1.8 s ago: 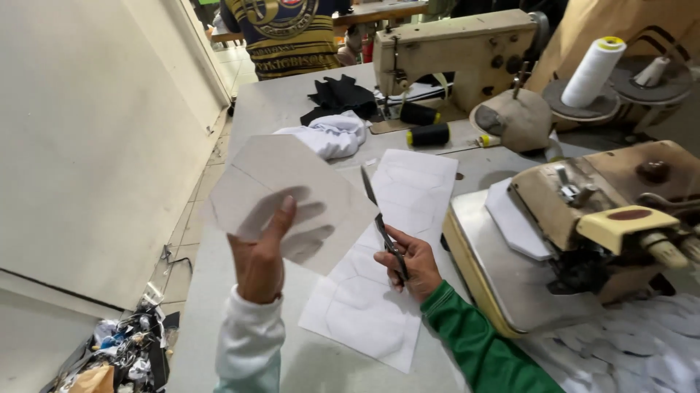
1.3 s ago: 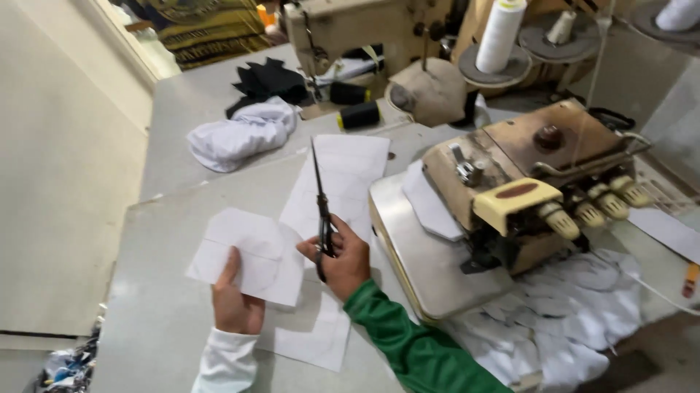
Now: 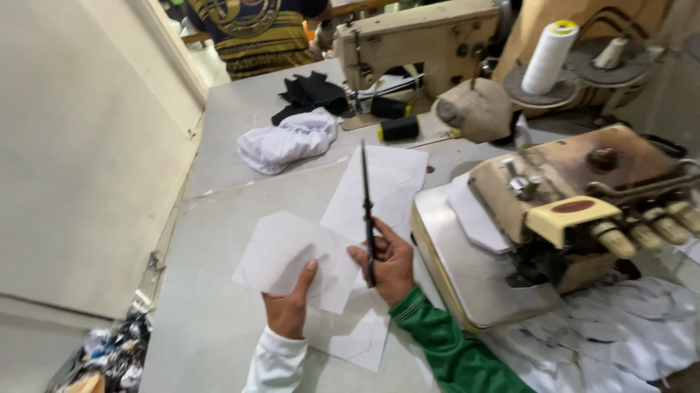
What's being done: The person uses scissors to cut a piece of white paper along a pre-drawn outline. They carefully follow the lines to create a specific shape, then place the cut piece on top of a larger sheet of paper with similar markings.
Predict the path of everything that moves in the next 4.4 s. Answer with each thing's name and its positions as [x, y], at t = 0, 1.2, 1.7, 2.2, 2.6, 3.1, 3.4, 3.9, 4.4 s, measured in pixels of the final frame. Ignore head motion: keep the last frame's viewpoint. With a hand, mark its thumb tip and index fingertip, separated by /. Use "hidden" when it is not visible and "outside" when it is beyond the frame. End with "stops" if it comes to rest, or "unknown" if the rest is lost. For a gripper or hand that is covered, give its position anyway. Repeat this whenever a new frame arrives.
black tailor's scissors: [367, 211] [316, 300] [320, 302] [331, 303] [330, 304] [341, 303] [335, 304] [327, 306] [333, 305]
small white paper piece with octagon outline: [295, 260] [203, 274] [199, 278] [200, 278] stops
left hand: [314, 262]/[296, 246] [218, 273]/[213, 258] [213, 277]/[209, 268] [221, 280]/[216, 274] [225, 283]/[219, 277] [226, 285]/[217, 277] [226, 285]/[222, 279] [226, 285]/[222, 285] [230, 287]/[227, 285]
right hand: [350, 250]/[370, 218] [336, 349]/[322, 292] [340, 360]/[329, 302] [352, 354]/[339, 304] [350, 361]/[340, 303] [361, 351]/[352, 304] [354, 358]/[346, 303] [347, 363]/[335, 305] [353, 364]/[344, 303]

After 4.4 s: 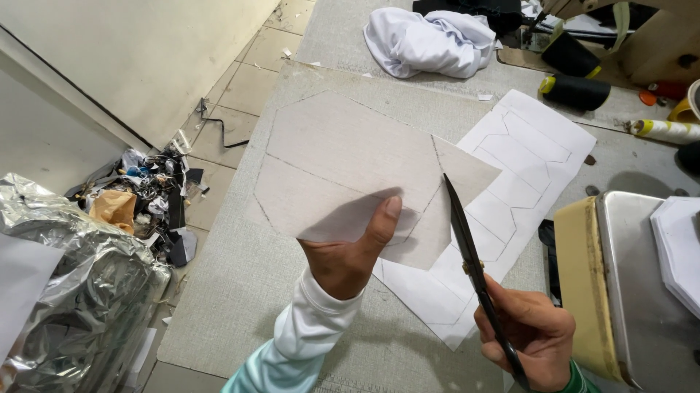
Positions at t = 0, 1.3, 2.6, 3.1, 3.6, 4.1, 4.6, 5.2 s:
black tailor's scissors: [475, 271] [475, 268] [478, 269] [480, 266] [483, 268] [489, 261] [538, 222] [536, 216]
small white paper piece with octagon outline: [367, 179] [371, 183] [376, 191] [382, 193] [385, 197] [391, 207] [444, 206] [468, 230]
left hand: [401, 204]/[392, 198] [410, 209]/[401, 202] [416, 218]/[405, 210] [418, 220]/[410, 212] [422, 225]/[412, 212] [432, 232]/[415, 201] [456, 236]/[480, 224] outside
right hand: [481, 347]/[491, 275] [479, 345]/[491, 276] [476, 345]/[491, 277] [481, 343]/[494, 275] [482, 345]/[495, 274] [480, 337]/[499, 266] [511, 300]/[543, 236] [519, 279]/[543, 228]

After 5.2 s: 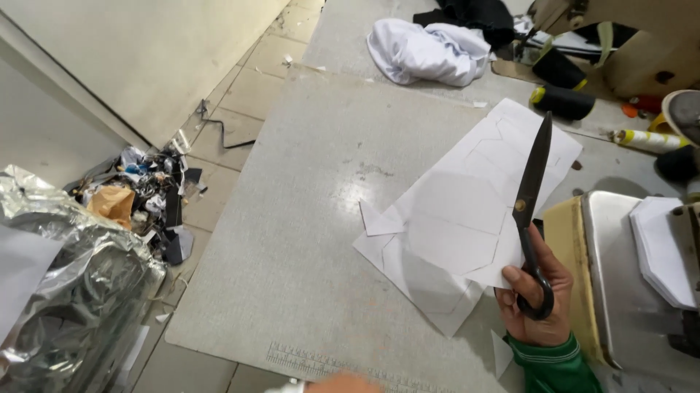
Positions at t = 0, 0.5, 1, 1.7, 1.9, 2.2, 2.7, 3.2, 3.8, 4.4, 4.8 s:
black tailor's scissors: [524, 211] [508, 212] [519, 216] [519, 207] [515, 208] [513, 205] [503, 206] [501, 206] stops
small white paper piece with octagon outline: [462, 224] [456, 246] [467, 252] [436, 278] [433, 282] [426, 245] [417, 214] stops
right hand: [508, 269]/[530, 222] [493, 269]/[516, 226] [505, 276]/[527, 224] [494, 261]/[529, 217] [490, 265]/[525, 219] [495, 262]/[521, 216] [498, 261]/[512, 216] [498, 260]/[510, 216] stops

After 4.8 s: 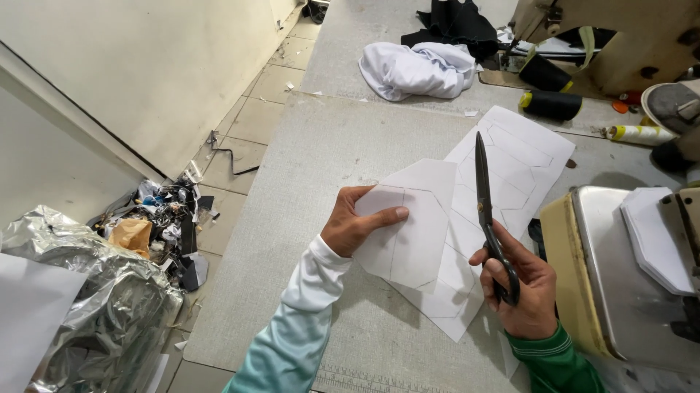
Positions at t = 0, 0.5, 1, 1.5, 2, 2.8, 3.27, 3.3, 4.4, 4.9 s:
black tailor's scissors: [485, 212] [485, 212] [483, 212] [481, 214] [481, 213] [481, 219] [475, 256] [473, 256] [466, 260] [467, 261]
small white paper piece with octagon outline: [407, 223] [406, 222] [406, 223] [401, 218] [399, 208] [392, 211] [384, 210] [383, 210] [394, 214] [395, 213]
left hand: [406, 213]/[404, 208] [405, 212]/[403, 210] [405, 213]/[404, 210] [399, 210]/[399, 207] [398, 203]/[399, 195] [390, 201]/[389, 201] [384, 205]/[379, 203] [384, 205]/[378, 203] [392, 211]/[384, 214] [393, 211]/[387, 211]
right hand: [491, 263]/[496, 222] [493, 263]/[497, 222] [493, 264]/[497, 222] [489, 264]/[494, 223] [490, 264]/[495, 223] [496, 271]/[495, 227] [507, 321]/[490, 257] [506, 323]/[488, 260] [493, 322]/[480, 261] [494, 322]/[480, 261]

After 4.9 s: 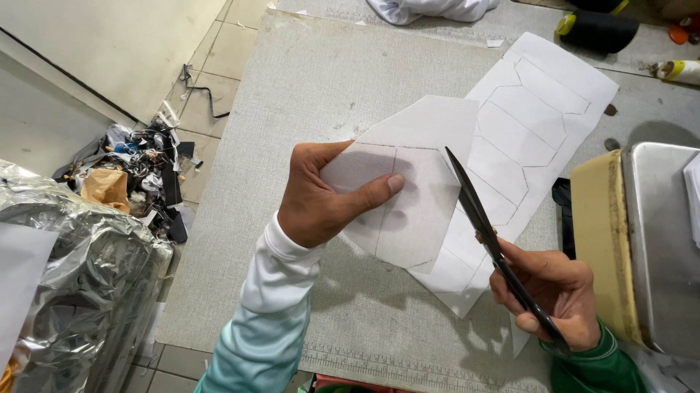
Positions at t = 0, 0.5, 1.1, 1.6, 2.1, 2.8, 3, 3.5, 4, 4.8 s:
small white paper piece with octagon outline: [402, 184] [403, 183] [402, 182] [400, 182] [400, 178] [400, 177] [400, 177] [400, 175] [409, 188] [403, 214]
left hand: [400, 182]/[391, 180] [402, 181]/[393, 180] [400, 180]/[385, 185] [400, 180]/[386, 184] [398, 179]/[389, 177] [397, 177]/[387, 177] [397, 177]/[388, 176] [398, 178]/[392, 172] [407, 188]/[403, 176] [415, 208]/[407, 203]
right hand: [519, 318]/[505, 240] [516, 318]/[503, 238] [516, 314]/[505, 240] [516, 313]/[510, 239] [514, 308]/[510, 238] [511, 307]/[510, 238] [510, 307]/[511, 237] [508, 307]/[512, 239] [510, 308]/[502, 237] [503, 305]/[503, 236]

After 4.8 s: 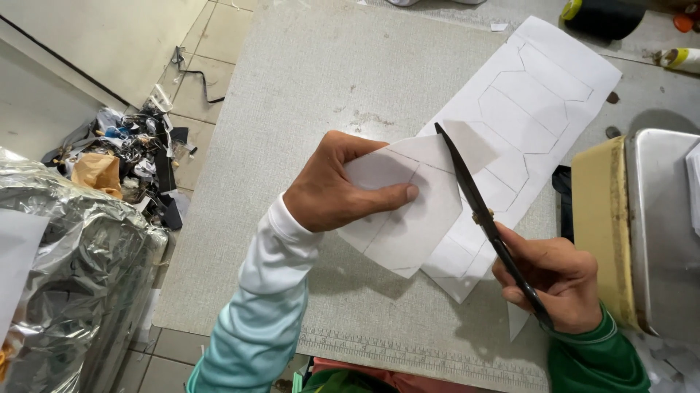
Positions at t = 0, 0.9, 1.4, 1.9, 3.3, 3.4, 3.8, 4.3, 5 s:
black tailor's scissors: [486, 219] [569, 168] [593, 162] [547, 182] [498, 210] stops
small white paper piece with octagon outline: [405, 202] [474, 245] [474, 212] [412, 145] [405, 125] stops
left hand: [417, 195]/[408, 190] [461, 269]/[472, 243] [472, 221]/[472, 202] [434, 160]/[413, 129] [407, 147]/[382, 128] [408, 146]/[386, 127] [407, 147]/[387, 126] [408, 144]/[391, 125] [405, 144]/[383, 125]
right hand: [502, 294]/[504, 226] [533, 233]/[578, 178] [534, 223]/[594, 176] [531, 265]/[558, 197] [511, 291]/[514, 221] [515, 290]/[512, 218] [512, 288]/[515, 218] [512, 288]/[519, 217] [507, 286]/[519, 217]

